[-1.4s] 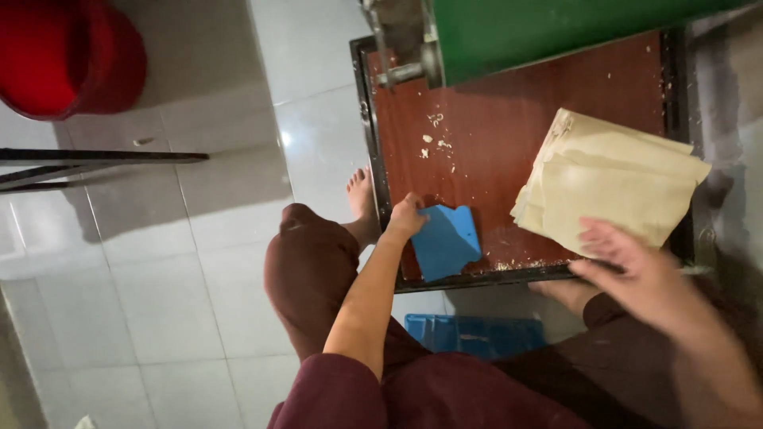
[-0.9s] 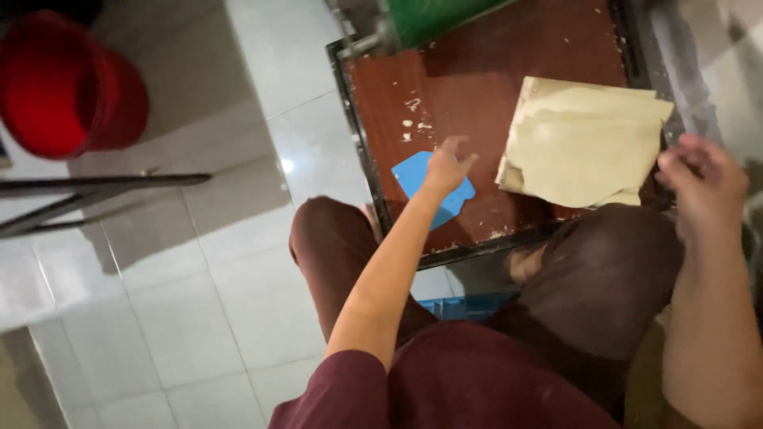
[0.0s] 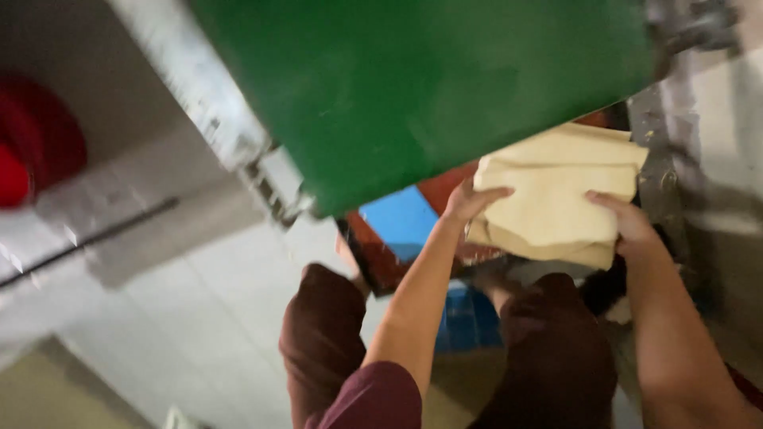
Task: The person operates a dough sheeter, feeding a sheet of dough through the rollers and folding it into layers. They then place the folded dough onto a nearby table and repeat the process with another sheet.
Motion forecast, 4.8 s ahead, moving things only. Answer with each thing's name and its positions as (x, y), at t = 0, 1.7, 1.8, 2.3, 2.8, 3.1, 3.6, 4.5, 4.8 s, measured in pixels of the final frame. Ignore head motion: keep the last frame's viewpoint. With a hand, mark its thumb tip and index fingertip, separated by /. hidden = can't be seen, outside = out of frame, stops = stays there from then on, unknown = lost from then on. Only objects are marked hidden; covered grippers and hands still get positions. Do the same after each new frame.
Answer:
folded stack of pale dough: (558, 197) outside outside outside outside outside outside outside outside
left hand: (509, 193)/(496, 185) outside outside outside outside outside outside outside outside

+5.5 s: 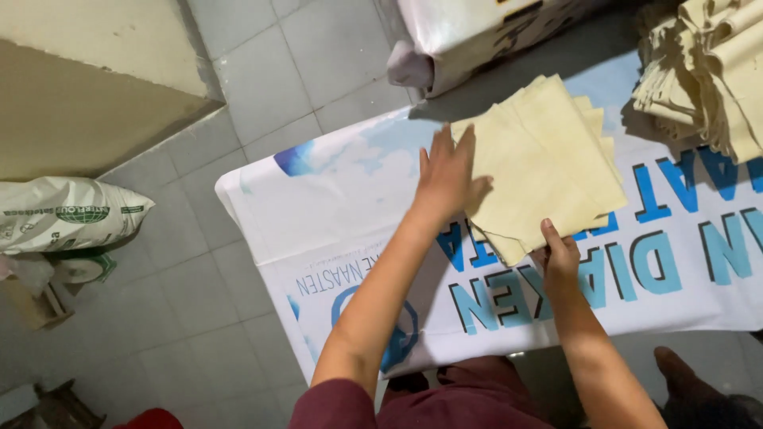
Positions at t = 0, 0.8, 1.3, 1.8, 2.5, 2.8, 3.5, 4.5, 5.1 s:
folded stack of pale dough: (536, 167) (521, 177) hidden hidden hidden hidden hidden hidden hidden
left hand: (484, 185)/(466, 129) outside outside outside outside outside outside outside outside
right hand: (547, 221)/(546, 233) (467, 327)/(469, 321) (411, 382)/(418, 366) (312, 360)/(307, 347) outside outside outside outside outside

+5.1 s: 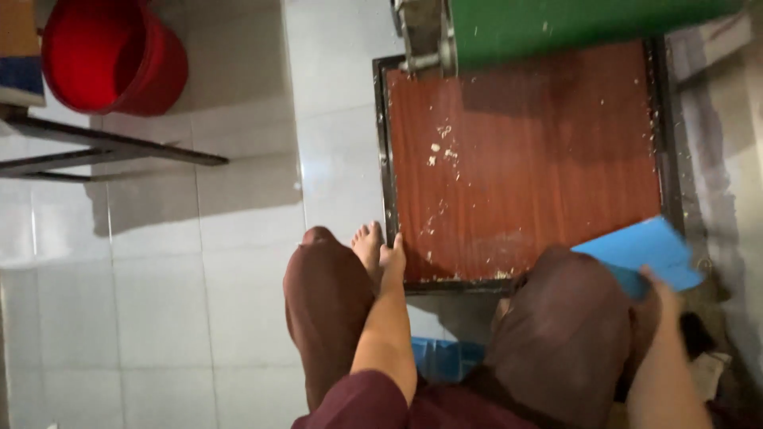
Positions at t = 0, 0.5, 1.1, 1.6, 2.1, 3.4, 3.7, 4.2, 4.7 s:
blue plastic dough scraper: (640, 255) (648, 222) (543, 190) (462, 165) (438, 88) (478, 210) (532, 210) (486, 218) (533, 190)
small bunch of dough crumbs: (441, 150) (441, 150) (441, 150) (441, 150) (441, 150) (452, 215) (465, 215) (467, 217) (526, 184)
left hand: (397, 236)/(380, 234) (412, 223)/(375, 212) (440, 220)/(389, 204) (440, 221)/(390, 207) (441, 217)/(390, 206) (465, 235)/(437, 196) (468, 240)/(439, 199) (484, 234)/(467, 201) (456, 220)/(440, 197)
right hand: (639, 264)/(650, 271) (652, 231)/(667, 229) (530, 76)/(523, 69) (477, 168)/(465, 167) (454, 108)/(444, 108) (485, 228)/(483, 228) (533, 213)/(546, 213) (478, 230)/(492, 229) (537, 194)/(550, 196)

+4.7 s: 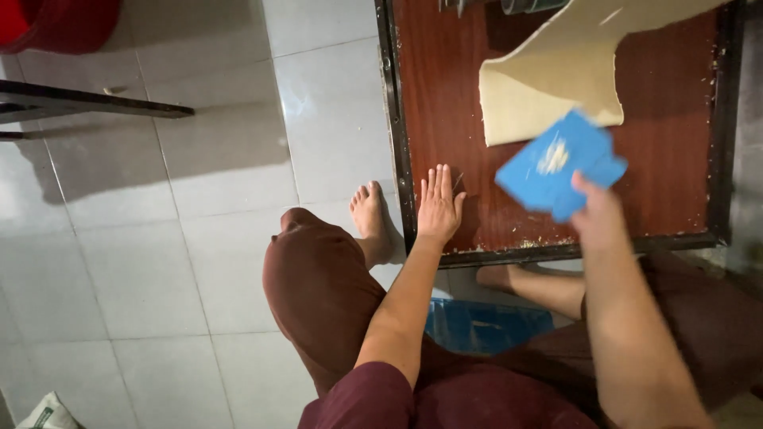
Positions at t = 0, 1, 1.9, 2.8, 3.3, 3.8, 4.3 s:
blue plastic dough scraper: (560, 164) (470, 209) stops
long pale dough sheet: (558, 69) (558, 69) outside (639, 18) (617, 31) (600, 40) (625, 23)
left hand: (466, 194)/(446, 167) (422, 180)/(388, 151) (577, 51)/(546, 21) (593, 27)/(574, 40) (541, 83)/(512, 98) (506, 94)/(485, 39) (595, 36)/(567, 27)
right hand: (564, 168)/(574, 168) (558, 172)/(582, 167) (762, 3)/outside outside (690, 58)/(693, 49) (677, 65)/(704, 40) outside

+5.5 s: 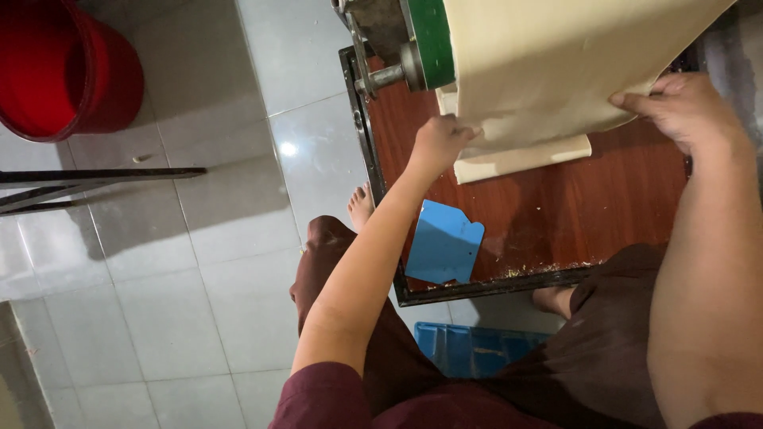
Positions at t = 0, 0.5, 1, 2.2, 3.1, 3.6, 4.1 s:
long pale dough sheet: (546, 77) (536, 88) (535, 89) (540, 92) (526, 108) (534, 98) (536, 101)
left hand: (478, 128)/(467, 143) (449, 164)/(448, 153) (491, 107)/(484, 101) (484, 124)/(461, 144) (461, 157)/(432, 127) (495, 99)/(471, 86) (499, 99)/(503, 95)
right hand: (612, 100)/(617, 96) (573, 123)/(590, 124) (641, 49)/(670, 18) (575, 141)/(603, 143) (562, 166)/(601, 155) unknown

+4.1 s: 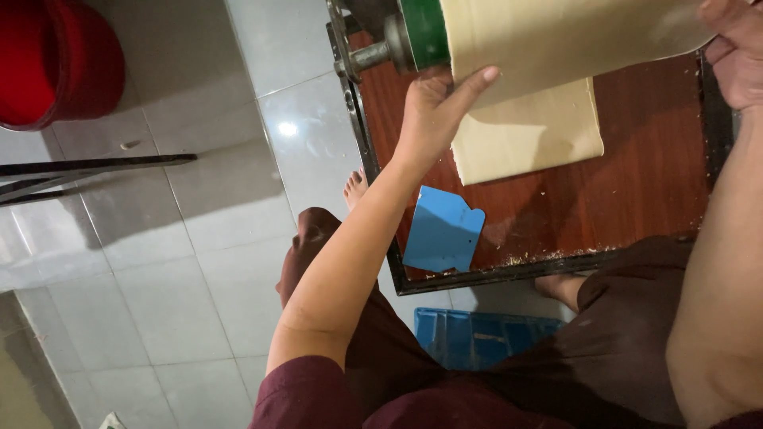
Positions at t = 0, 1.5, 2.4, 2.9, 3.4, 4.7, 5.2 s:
long pale dough sheet: (536, 74) (535, 97) (532, 82) (541, 87) (549, 95) (515, 97) (541, 86)
left hand: (493, 73)/(498, 68) (450, 180)/(452, 183) (499, 72)/(481, 82) (499, 83)/(455, 96) (497, 130)/(469, 127) (471, 166)/(440, 163) (501, 61)/(464, 73)
right hand: (692, 3)/outside (566, 138)/(607, 151) (674, 17)/outside (630, 54)/(623, 58) (601, 115)/(629, 108) (579, 155)/(614, 137) unknown

